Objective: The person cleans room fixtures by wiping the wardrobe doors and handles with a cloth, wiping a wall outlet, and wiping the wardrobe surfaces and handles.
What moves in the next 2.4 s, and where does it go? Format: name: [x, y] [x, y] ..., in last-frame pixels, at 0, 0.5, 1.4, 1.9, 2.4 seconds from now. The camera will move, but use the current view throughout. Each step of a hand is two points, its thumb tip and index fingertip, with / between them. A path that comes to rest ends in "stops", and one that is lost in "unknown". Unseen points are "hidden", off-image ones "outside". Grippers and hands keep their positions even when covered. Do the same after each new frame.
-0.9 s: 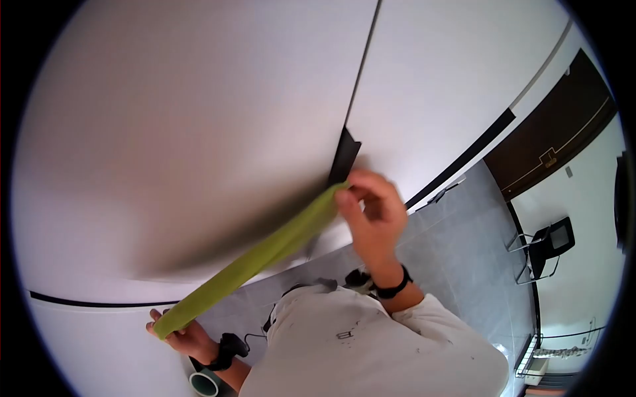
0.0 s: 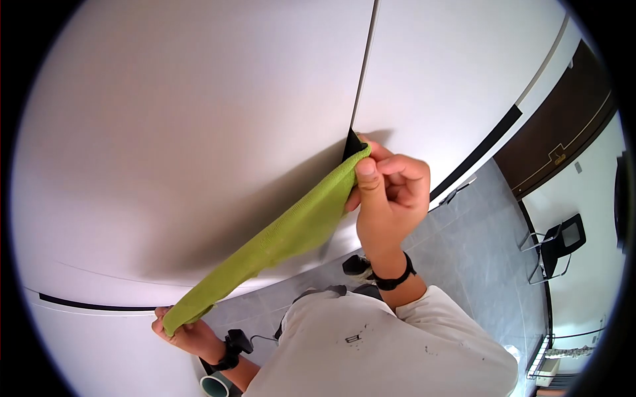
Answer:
green cleaning cloth: [272, 243] [271, 276] [488, 204] [491, 208] [497, 194]
left hand: [169, 317]/[167, 317] [193, 300]/[183, 298] [424, 273]/[432, 268] [426, 291]/[434, 282] [457, 273]/[460, 266]
right hand: [362, 166]/[380, 165] [331, 226]/[333, 220] [519, 147]/[524, 142] [520, 155]/[523, 143] [514, 138]/[515, 130]

